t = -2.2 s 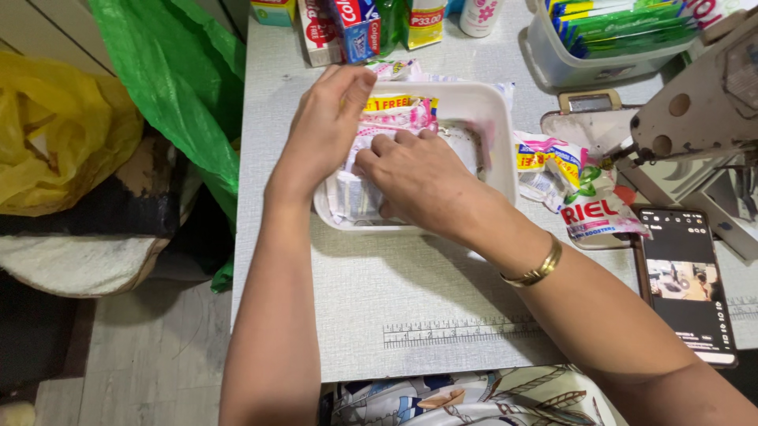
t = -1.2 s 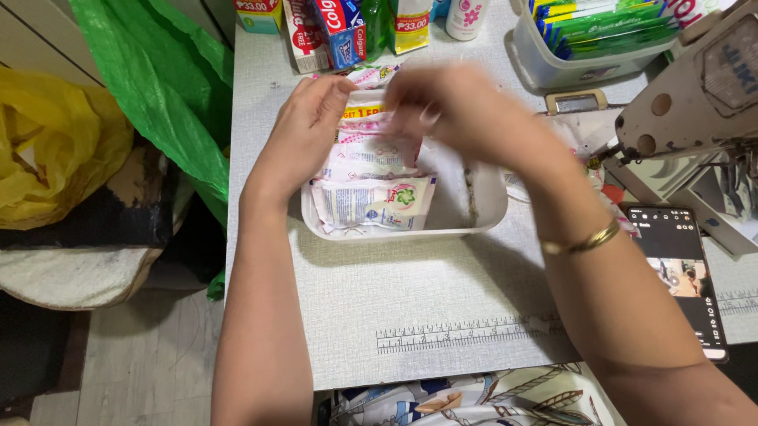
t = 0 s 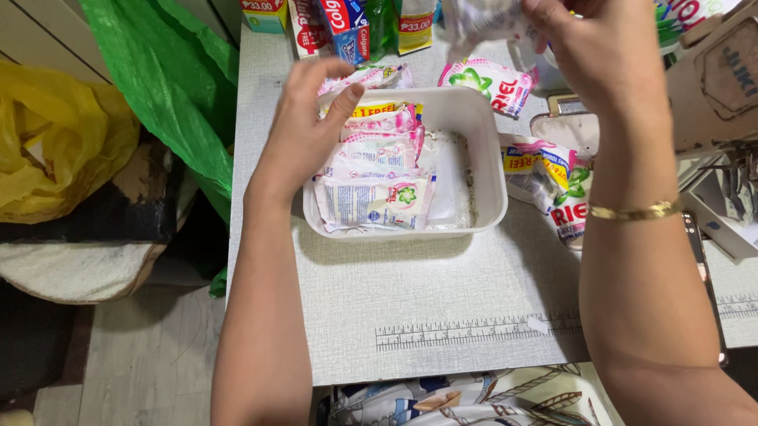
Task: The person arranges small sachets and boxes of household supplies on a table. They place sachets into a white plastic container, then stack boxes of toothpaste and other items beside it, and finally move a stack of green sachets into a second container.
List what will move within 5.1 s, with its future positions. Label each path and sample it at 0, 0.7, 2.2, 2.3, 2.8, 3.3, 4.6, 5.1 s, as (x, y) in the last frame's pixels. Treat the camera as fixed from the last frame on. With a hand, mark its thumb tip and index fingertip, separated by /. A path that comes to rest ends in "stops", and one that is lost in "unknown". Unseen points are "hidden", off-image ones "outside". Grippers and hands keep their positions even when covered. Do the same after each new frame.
white plastic container: (409, 163) (409, 163) (409, 163) (409, 163) (409, 163) (406, 156) (430, 142) (405, 145)
pink and white Ariel sachet: (488, 18) (402, 147) (390, 207) (390, 209) (380, 204) hidden hidden hidden
pink and white Ariel sachet: (488, 85) (488, 85) (474, 74) (484, 75) (435, 65) (352, 206) (364, 201) (376, 200)
left hand: (367, 83)/(352, 65) (362, 167)/(360, 125) (375, 238)/(384, 161) (374, 239)/(386, 161) (379, 191)/(379, 162) (328, 108)/(340, 84) (326, 102)/(336, 80) (303, 104)/(313, 71)
right hand: outside/(530, 3) (445, 149)/(445, 130) (497, 93)/(497, 77) (502, 81)/(505, 70) (461, 76)/(436, 54) (381, 224)/(360, 205) (382, 218)/(362, 200) (472, 108)/(456, 97)

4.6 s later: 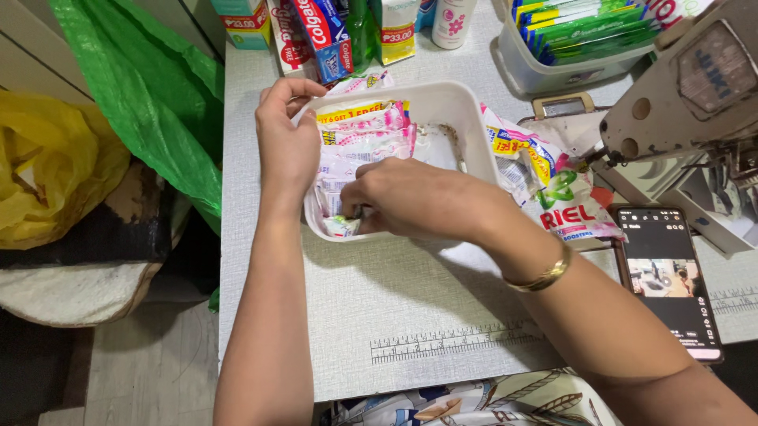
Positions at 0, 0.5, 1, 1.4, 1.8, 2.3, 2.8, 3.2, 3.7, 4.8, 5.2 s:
white plastic container: (409, 154) (382, 159) (387, 202) (387, 202) (387, 202) (387, 202) (387, 202) (387, 202) (387, 202) (376, 159) (388, 157)
Ariel sachet with yellow label: (521, 160) (521, 160) (499, 105) (402, 96) (370, 141) (395, 158) (380, 153) (364, 107) (408, 75) (404, 130) (429, 155)
left hand: (311, 116)/(319, 94) (288, 119)/(296, 87) (261, 85)/(255, 70) (370, 96)/(350, 35) (389, 108)/(378, 97) (402, 111)/(401, 125) (377, 89)/(386, 110) (306, 57)/(339, 63) (356, 74)/(359, 55) (285, 106)/(301, 94) (300, 107)/(321, 96)
right hand: (369, 230)/(348, 212) (451, 117)/(436, 107) (537, 82)/(526, 82) (434, 61)/(413, 54) (395, 111)/(388, 84) (399, 144)/(411, 130) (380, 130)/(409, 122) (391, 87)/(385, 26) (441, 2)/(414, 7) (397, 141)/(408, 68) (408, 110)/(420, 94)

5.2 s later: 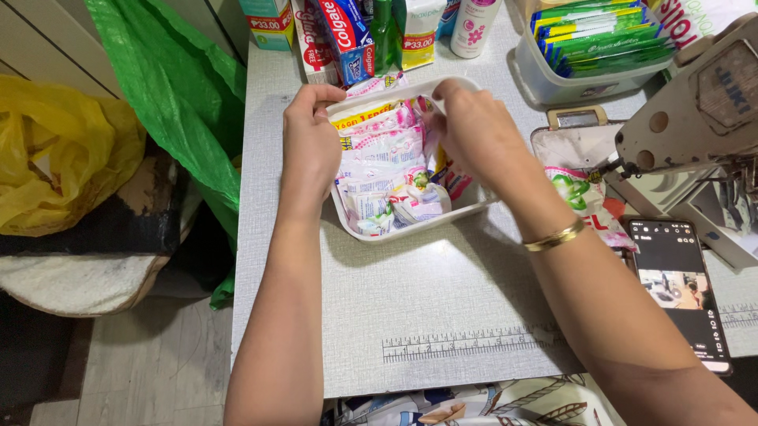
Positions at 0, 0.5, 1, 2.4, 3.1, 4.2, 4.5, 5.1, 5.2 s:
white plastic container: (409, 160) (413, 159) (417, 159) (398, 155) (398, 155) (412, 197) (415, 211) (427, 220) (427, 220)
Ariel sachet with yellow label: (444, 160) (433, 124) (457, 152) (441, 133) (423, 115) (453, 184) stops
pink and white Ariel sachet: (586, 207) (586, 207) (583, 213) (538, 76) (452, 127) (469, 173) stops
pink and white Ariel sachet: (377, 85) (377, 85) (377, 85) (377, 85) (377, 85) (365, 105) (378, 106) (338, 53) (348, 56)
left hand: (322, 107)/(343, 97) (321, 106)/(340, 97) (317, 110)/(331, 97) (509, 173)/(441, 158) (483, 167)/(424, 131) (331, 126)/(314, 96) (336, 127)/(335, 115) (257, 62)/(249, 23) (257, 63)/(251, 22)
right hand: (429, 114)/(440, 100) (422, 154)/(419, 154) (569, 168)/(569, 145) (555, 63)/(584, 64) (459, 135)/(464, 119) (481, 139)/(457, 108) (485, 144)/(452, 116) (419, 101)/(410, 50) (405, 103)/(389, 52)

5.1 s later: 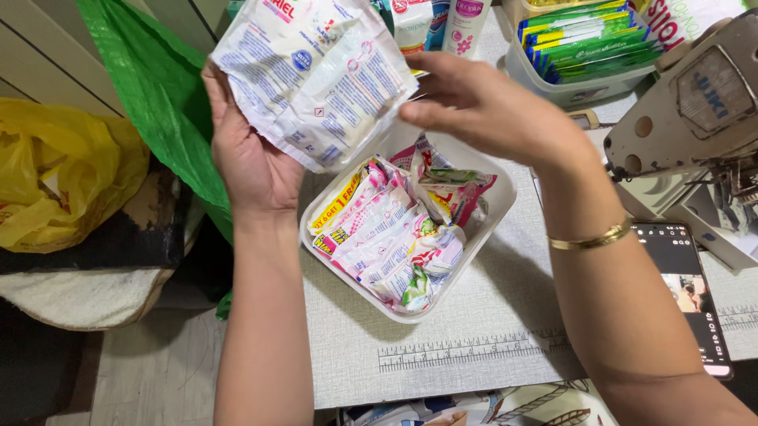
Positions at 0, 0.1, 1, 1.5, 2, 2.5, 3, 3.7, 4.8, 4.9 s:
white plastic container: (409, 222) (409, 222) (409, 222) (409, 222) (409, 222) (409, 222) (409, 235) (415, 206) (414, 163) (408, 168)
pink and white Ariel sachet: (314, 73) (318, 78) (441, 77) (482, 92) (454, 142) (448, 167) (452, 215) hidden (305, 117) (305, 117)
white bottle with pink flowers: (465, 24) (465, 24) (465, 24) (465, 24) (465, 24) (465, 24) (465, 24) (465, 24) outside outside
left hand: (247, 80)/(239, 44) (248, 81)/(241, 42) (379, 118)/(401, 110) (489, 213)/(457, 166) (479, 221)/(452, 191) (456, 220)/(450, 198) (435, 223)/(429, 209) (417, 166)/(429, 157) (359, 109)/(369, 105) (358, 110)/(363, 108)
right hand: (403, 113)/(394, 64) (389, 116)/(373, 67) (444, 92)/(437, 47) (480, 89)/(478, 65) (453, 132)/(447, 96) (450, 155)/(448, 122) (439, 163)/(438, 136) (435, 148)/(443, 115) outside outside

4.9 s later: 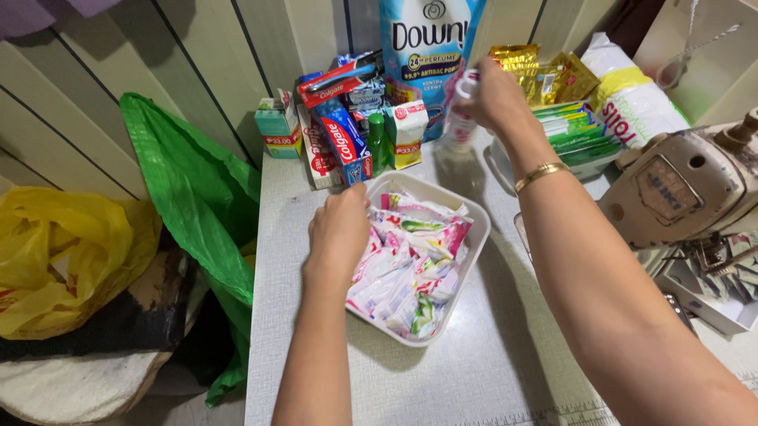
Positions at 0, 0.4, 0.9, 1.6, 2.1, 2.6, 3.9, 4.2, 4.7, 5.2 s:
white plastic container: (409, 258) (369, 277) (350, 268) (332, 260) (318, 248) (314, 258) stops
white bottle with pink flowers: (462, 111) (482, 113) (486, 121) stops
blue Downy pouch: (429, 53) (429, 53) (436, 59) (446, 96) (458, 141) (458, 207) (453, 270) stops
left hand: (360, 203)/(364, 201) (311, 234)/(314, 222) (285, 248)/(282, 233) (265, 251)/(265, 235) (254, 240)/(247, 229) (264, 215)/(247, 211) (424, 252)/(413, 225) (412, 250)/(411, 233) (405, 251)/(411, 238) (411, 241)/(414, 226)
right hand: (454, 107)/(479, 77) (466, 91)/(508, 51) (447, 34)/(457, 20) unknown

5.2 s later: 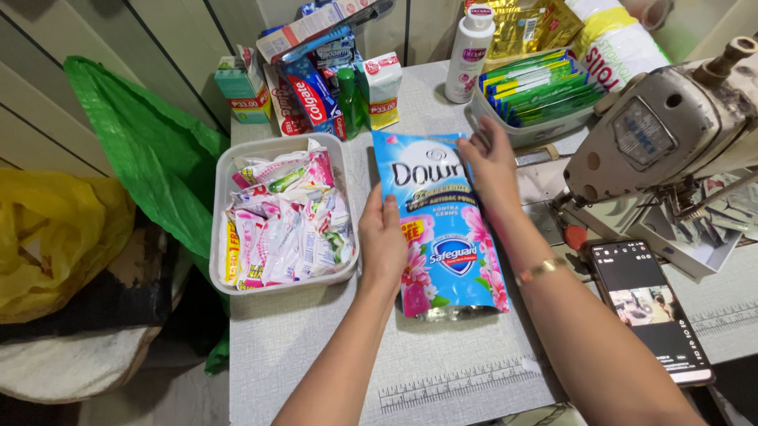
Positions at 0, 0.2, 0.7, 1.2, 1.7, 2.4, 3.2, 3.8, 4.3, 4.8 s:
blue Downy pouch: (438, 222) (434, 208) (429, 209) (427, 213) (429, 208) (429, 209) (427, 210) (433, 189) (455, 190) (411, 203)
left hand: (390, 194)/(394, 179) (387, 187)/(392, 167) (422, 189)/(388, 153) (487, 301)/(480, 249) (456, 290)/(473, 269) (455, 288)/(451, 236) (399, 309)/(393, 245) (489, 235)/(447, 182) (465, 145)/(416, 105) (382, 198)/(371, 164)
right hand: (460, 140)/(476, 121) (462, 157)/(444, 165) (442, 172)/(426, 178) (445, 168)/(421, 175) (442, 172)/(424, 174) (439, 176)/(426, 172) (438, 178)/(425, 173) (451, 162)/(435, 151) (478, 156)/(463, 137) (371, 260)/(341, 220)

